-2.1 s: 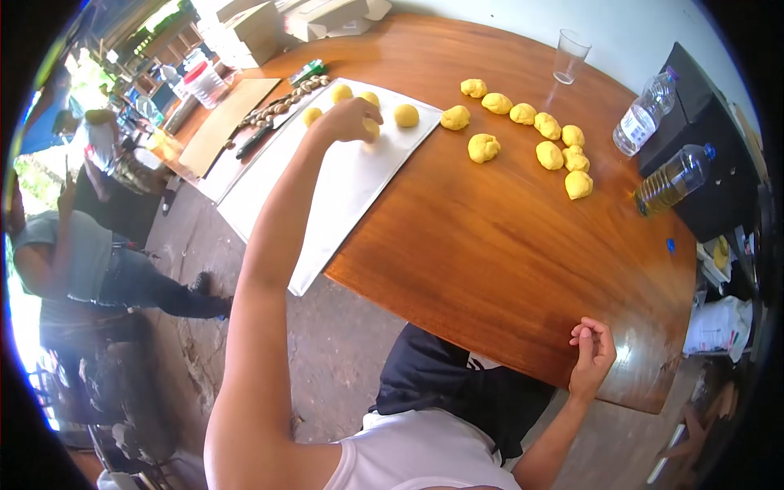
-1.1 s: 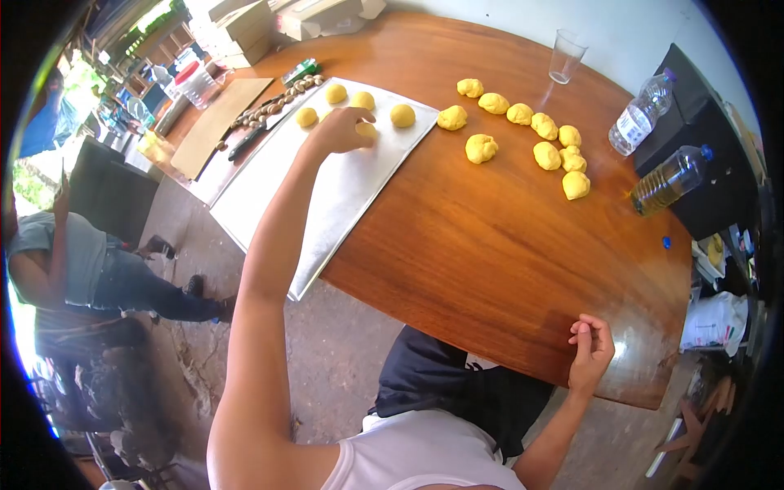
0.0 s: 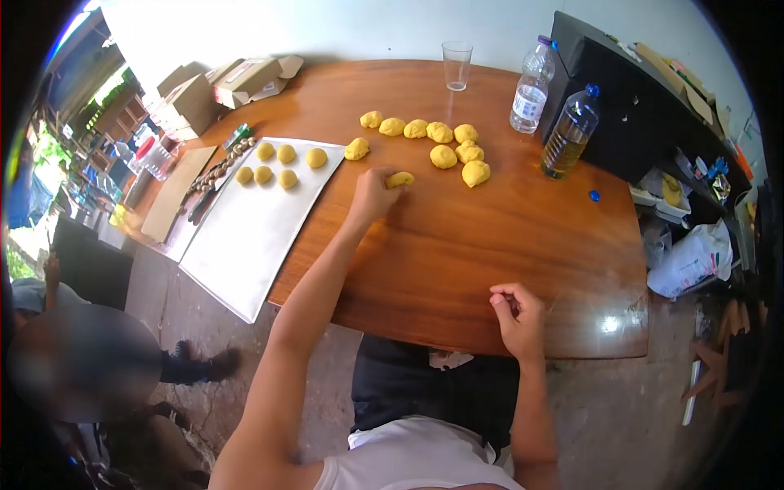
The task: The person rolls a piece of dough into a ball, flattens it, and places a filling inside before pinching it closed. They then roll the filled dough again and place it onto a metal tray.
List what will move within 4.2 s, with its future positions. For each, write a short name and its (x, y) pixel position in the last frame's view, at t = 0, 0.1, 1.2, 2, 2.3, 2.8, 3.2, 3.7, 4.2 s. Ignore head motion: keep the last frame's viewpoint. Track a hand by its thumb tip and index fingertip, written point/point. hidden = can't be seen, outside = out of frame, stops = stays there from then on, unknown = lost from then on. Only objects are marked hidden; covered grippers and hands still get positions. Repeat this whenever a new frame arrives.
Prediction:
yellow dough piece: (399, 181) (423, 186) (457, 220) (470, 204) (458, 202) (469, 206) (466, 211) (465, 216) (472, 214)
left hand: (410, 187)/(402, 169) (429, 183)/(431, 171) (457, 212)/(473, 185) (464, 208)/(465, 197) (455, 198)/(458, 197) (469, 219)/(476, 212) (461, 207)/(468, 204) (465, 210)/(469, 207) (466, 216)/(479, 207)
right hand: (497, 294)/(495, 290) (484, 283)/(482, 277) (456, 211)/(450, 207) (467, 202)/(461, 195) (477, 207)/(461, 193) (470, 206)/(459, 193) (483, 205)/(455, 206) (467, 212)/(457, 219) (468, 208)/(459, 209)

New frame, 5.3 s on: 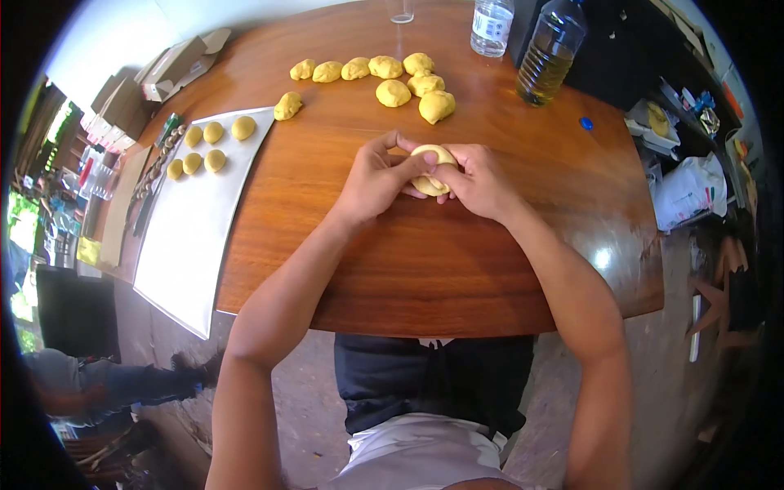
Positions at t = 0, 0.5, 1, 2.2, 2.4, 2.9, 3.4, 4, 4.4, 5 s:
yellow dough piece: (432, 169) (437, 158) (444, 161) (432, 154) (425, 160) (434, 157) (438, 157) (431, 150) stops
left hand: (430, 156)/(426, 152) (422, 160)/(422, 142) (427, 150)/(444, 151) (424, 153)/(423, 156) (418, 151)/(415, 150) (426, 167)/(427, 154) (429, 162)/(430, 152) (424, 154)/(431, 145) (429, 159)/(425, 159) (426, 148)/(430, 148)
right hand: (429, 167)/(416, 162) (432, 163)/(414, 167) (432, 158)/(437, 177) (432, 159)/(421, 185) (421, 172)/(418, 190) (422, 167)/(422, 180) (440, 152)/(424, 173) (445, 142)/(419, 163) (431, 152)/(423, 171) (433, 155)/(423, 147)

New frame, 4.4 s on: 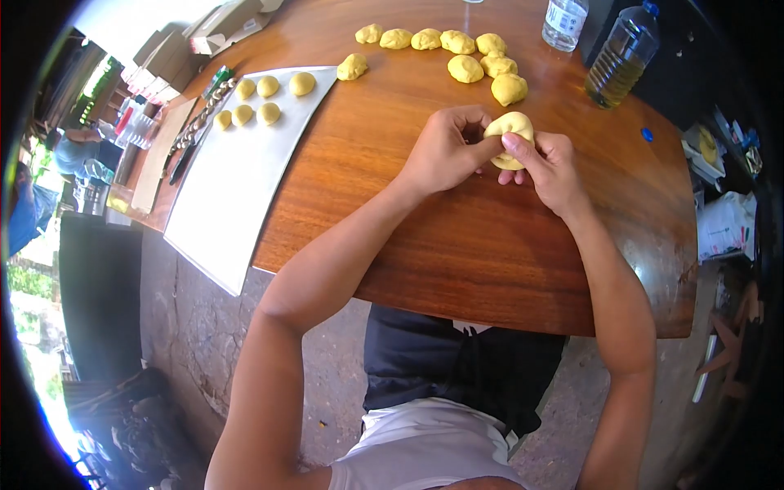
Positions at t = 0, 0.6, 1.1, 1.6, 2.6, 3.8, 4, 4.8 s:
yellow dough piece: (510, 138) (507, 135) (502, 133) (511, 133) (513, 193) stops
left hand: (505, 140)/(498, 139) (505, 128)/(507, 129) (494, 134)/(510, 104) (508, 141)/(506, 131) (478, 61)/(469, 44) (498, 95)/(495, 80) outside (420, 19)/(407, 4)
right hand: (509, 132)/(496, 151) (510, 136)/(499, 126) (527, 115)/(510, 102) (527, 116)/(525, 103) (497, 196)/(508, 146) (528, 172)/(529, 152) (526, 172)/(526, 161) (526, 166)/(524, 165)

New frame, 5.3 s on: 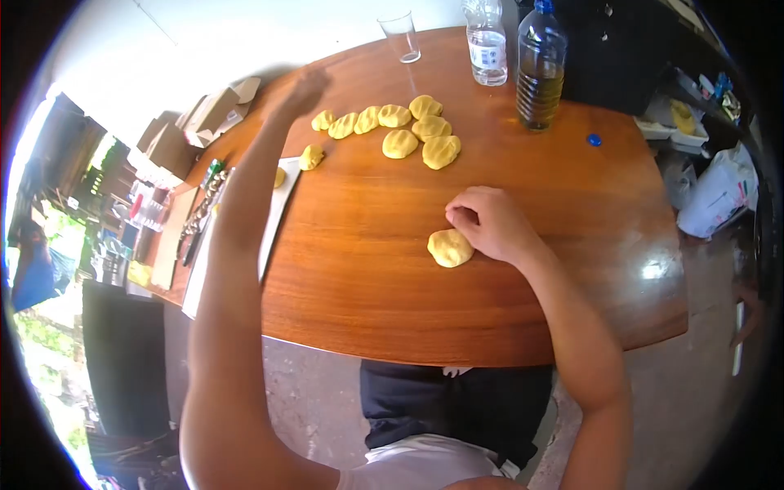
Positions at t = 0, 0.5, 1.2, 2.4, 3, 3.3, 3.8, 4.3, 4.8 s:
yellow dough piece: (450, 247) (450, 247) (461, 261) (454, 267) (397, 219) (370, 197) (375, 194) (380, 191) (384, 188)
left hand: (326, 83)/(320, 79) (331, 114)/(305, 95) (365, 172)/(367, 167) (374, 184)/(376, 177) (352, 171)/(388, 159) (340, 171)/(378, 152) (338, 164)/(362, 190) (349, 180)/(369, 161) (333, 164)/(386, 159)
right hand: (452, 214)/(454, 215) (450, 213)/(458, 215) (442, 272)/(446, 229) (415, 262)/(427, 276) (356, 198)/(359, 192) (344, 178)/(334, 141) (343, 197)/(336, 175) (330, 212)/(317, 176) (342, 182)/(348, 188)

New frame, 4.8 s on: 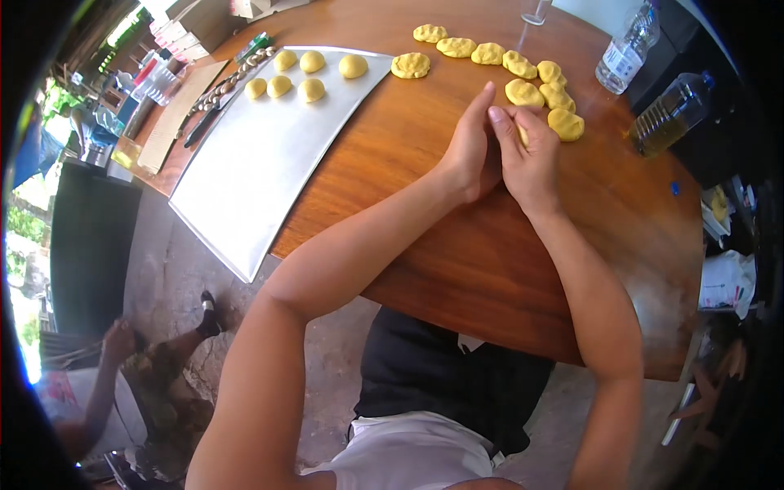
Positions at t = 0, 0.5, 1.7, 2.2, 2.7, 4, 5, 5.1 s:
yellow dough piece: (523, 135) (507, 129) hidden (522, 158) (627, 225) (576, 203) (561, 181) (551, 158)
left hand: (483, 79)/(534, 106) (487, 87)/(529, 90) (505, 106)/(503, 83) (495, 99)/(551, 126) (548, 159)/(562, 186) (545, 159)/(551, 163) (550, 182)/(546, 159) (547, 171)/(534, 131)
right hand: (495, 105)/(489, 114) (494, 125)/(485, 113) (504, 134)/(526, 80) (514, 129)/(504, 95) (627, 190)/(626, 215) (558, 220)/(582, 167) (552, 203)/(575, 146) (561, 198)/(583, 153)

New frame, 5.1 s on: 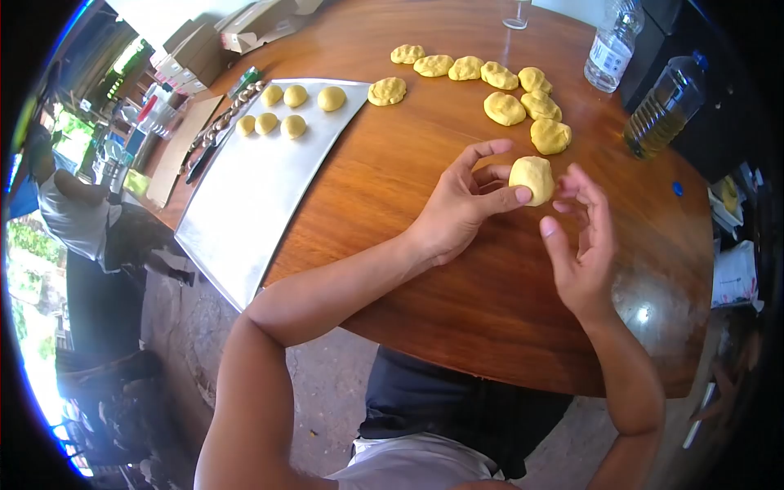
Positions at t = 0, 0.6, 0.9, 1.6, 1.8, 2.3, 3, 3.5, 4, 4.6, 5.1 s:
yellow dough piece: (532, 180) (533, 208) (535, 215) (546, 216) (545, 212) (544, 224) (557, 215) (542, 209) (553, 207) (539, 216) (560, 210)
left hand: (525, 196)/(513, 151) (529, 221)/(530, 185) (533, 227)/(534, 194) (532, 216)/(535, 213) (525, 207)/(535, 205) (533, 231)/(529, 202) (538, 225)/(547, 211) (525, 203)/(528, 189) (540, 236)/(556, 174) (539, 249)/(550, 194) (558, 248)/(554, 177)
right hand: (544, 223)/(566, 170) (556, 219)/(545, 200) (556, 225)/(542, 203) (564, 210)/(558, 189) (560, 217)/(549, 192) (563, 234)/(551, 207) (560, 222)/(558, 213) (568, 222)/(550, 212) (572, 219)/(560, 206) (589, 225)/(557, 211) (589, 207)/(581, 210)

